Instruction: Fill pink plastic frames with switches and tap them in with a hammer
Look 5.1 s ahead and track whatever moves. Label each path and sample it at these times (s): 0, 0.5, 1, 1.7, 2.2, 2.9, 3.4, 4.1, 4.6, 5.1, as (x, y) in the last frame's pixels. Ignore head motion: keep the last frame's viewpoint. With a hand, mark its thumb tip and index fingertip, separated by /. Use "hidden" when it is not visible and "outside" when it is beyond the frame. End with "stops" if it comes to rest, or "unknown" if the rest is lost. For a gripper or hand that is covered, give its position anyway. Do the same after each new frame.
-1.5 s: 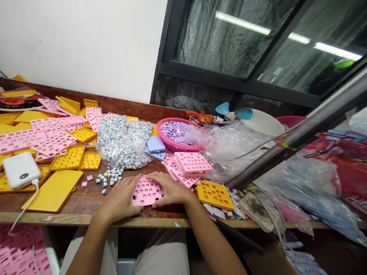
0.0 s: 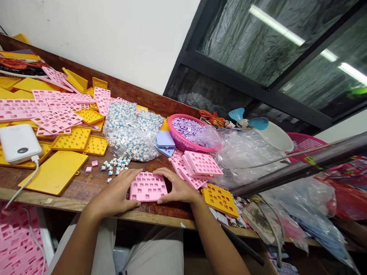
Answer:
black-handled hammer: (235, 239) (235, 239) (226, 233) (215, 225) (203, 197) (204, 208) (213, 225) (198, 232) (207, 231) (190, 242)
left hand: (137, 199)/(144, 171) (136, 200)/(143, 171) (143, 199)/(144, 172) (146, 194)/(149, 178) (149, 196)/(151, 180) (149, 195)/(151, 180) (149, 193)/(151, 177) (144, 183)/(150, 178) (146, 182)/(141, 175) (162, 183)/(165, 175)
right hand: (159, 205)/(153, 175) (149, 206)/(146, 173) (144, 205)/(142, 175) (237, 251)/(235, 238) (215, 228)/(207, 225) (216, 241)/(207, 233) (226, 261)/(211, 242) (209, 266)/(195, 247) (221, 266)/(206, 244) (208, 274)/(196, 259)

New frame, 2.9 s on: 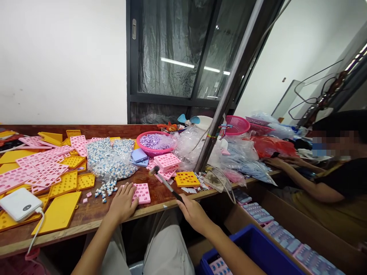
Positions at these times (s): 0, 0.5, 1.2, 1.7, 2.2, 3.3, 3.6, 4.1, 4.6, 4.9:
black-handled hammer: (169, 186) (174, 192) (165, 200) (169, 196) (166, 210) (167, 204) (167, 205) (165, 202) (173, 195) (171, 202)
left hand: (136, 198)/(136, 188) (136, 196)/(135, 186) (131, 191)/(134, 186) (132, 190)/(128, 187) (143, 186)/(145, 180) (140, 183)/(135, 183) stops
right hand: (179, 201)/(177, 201) (184, 207)/(179, 204) (174, 213)/(169, 211) (179, 209)/(174, 205) (179, 221)/(175, 220) (173, 215)/(170, 213) (173, 216)/(171, 215) (170, 212)/(168, 212) (177, 205)/(174, 204) (176, 209)/(176, 211)

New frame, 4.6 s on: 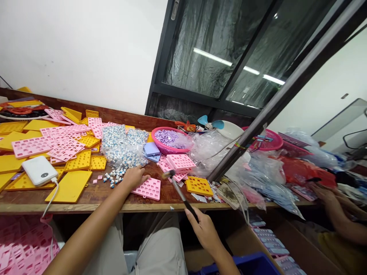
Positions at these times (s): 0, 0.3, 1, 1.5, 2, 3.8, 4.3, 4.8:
black-handled hammer: (183, 199) (180, 205) (191, 202) (194, 202) (203, 206) stops
pink perforated plastic frame: (147, 187) (147, 187) (147, 189) (182, 159) stops
pink perforated plastic frame: hidden hidden hidden hidden hidden outside (115, 227) (131, 200)
pink plastic base plate: hidden hidden hidden hidden hidden hidden (128, 172) (158, 178)
left hand: (149, 176)/(143, 175) (150, 176)/(144, 175) (152, 199)/(156, 177) (196, 168)/(191, 154) (97, 187)/(95, 182) outside (128, 184)/(118, 187) (138, 163)/(140, 170)
right hand: (188, 211)/(184, 209) (187, 215)/(185, 216) (204, 214)/(202, 209) (209, 216)/(207, 209) (180, 212)/(180, 206) (154, 197)/(151, 199) (162, 192)/(157, 192) (151, 193)/(154, 181)

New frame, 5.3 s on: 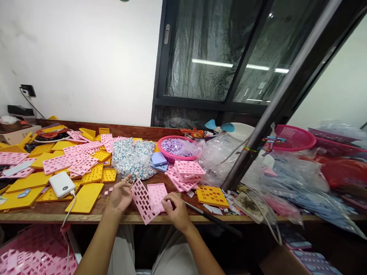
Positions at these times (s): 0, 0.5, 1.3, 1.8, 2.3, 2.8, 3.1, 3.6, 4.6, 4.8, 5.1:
black-handled hammer: (205, 215) (205, 215) (205, 215) (205, 215) (205, 215) (205, 215) (205, 215) (204, 215) (200, 215) (199, 213) (181, 198)
pink perforated plastic frame: (144, 202) (160, 192) (152, 194) (152, 196) (152, 196) (152, 196) (151, 196) (148, 196) (151, 198) stops
pink plastic base plate: (159, 197) (160, 207) hidden hidden hidden hidden hidden hidden hidden hidden hidden
left hand: (130, 184)/(131, 176) (154, 179)/(151, 172) (146, 207)/(144, 183) (149, 208)/(145, 185) (149, 211)/(145, 186) (150, 212)/(145, 186) (150, 212)/(145, 186) (148, 208)/(144, 186) (148, 207)/(149, 193) (150, 205)/(149, 194) (151, 205)/(148, 194)
right hand: (162, 203)/(162, 204) (166, 194)/(167, 184) (162, 205)/(151, 183) (161, 207)/(152, 183) (161, 207)/(151, 185) (161, 206)/(152, 185) (158, 207)/(150, 185) (152, 209)/(147, 186) (218, 231)/(212, 222) (210, 224)/(205, 218) (192, 209)/(189, 205)

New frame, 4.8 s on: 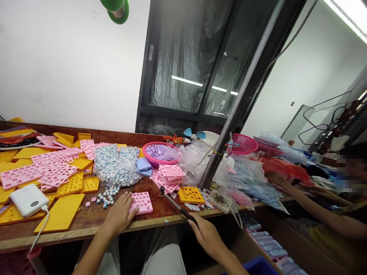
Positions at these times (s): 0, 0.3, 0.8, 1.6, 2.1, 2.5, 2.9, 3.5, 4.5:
black-handled hammer: (181, 209) (165, 198) (171, 198) (182, 213) (167, 214) (178, 212) (183, 225) (176, 218) (167, 228)
left hand: (136, 208)/(134, 198) (137, 209)/(134, 198) (137, 208)/(133, 197) (138, 205)/(134, 194) (133, 202)/(135, 193) (139, 200)/(134, 193) (150, 197)/(153, 191) (145, 191)/(146, 187) (143, 192)/(140, 190)
right hand: (190, 218)/(186, 213) (175, 206)/(172, 203) (179, 211)/(175, 207) (190, 229)/(185, 221) (178, 225)/(172, 220) (186, 226)/(180, 219) (190, 239)/(184, 235) (179, 231)/(174, 227) (177, 235)/(177, 240)

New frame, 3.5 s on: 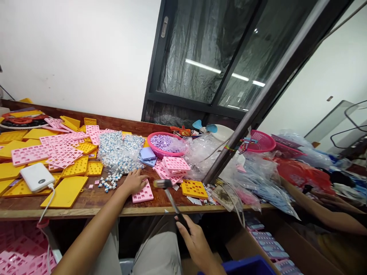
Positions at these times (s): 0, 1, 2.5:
black-handled hammer: (177, 211) (167, 218) (188, 201)
pink perforated plastic frame: (142, 191) (144, 193) (148, 195)
left hand: (147, 181)/(149, 177) (146, 181)/(142, 179) (148, 208)/(149, 184)
right hand: (179, 224)/(174, 219) (177, 227)/(176, 232) (178, 206)/(178, 202)

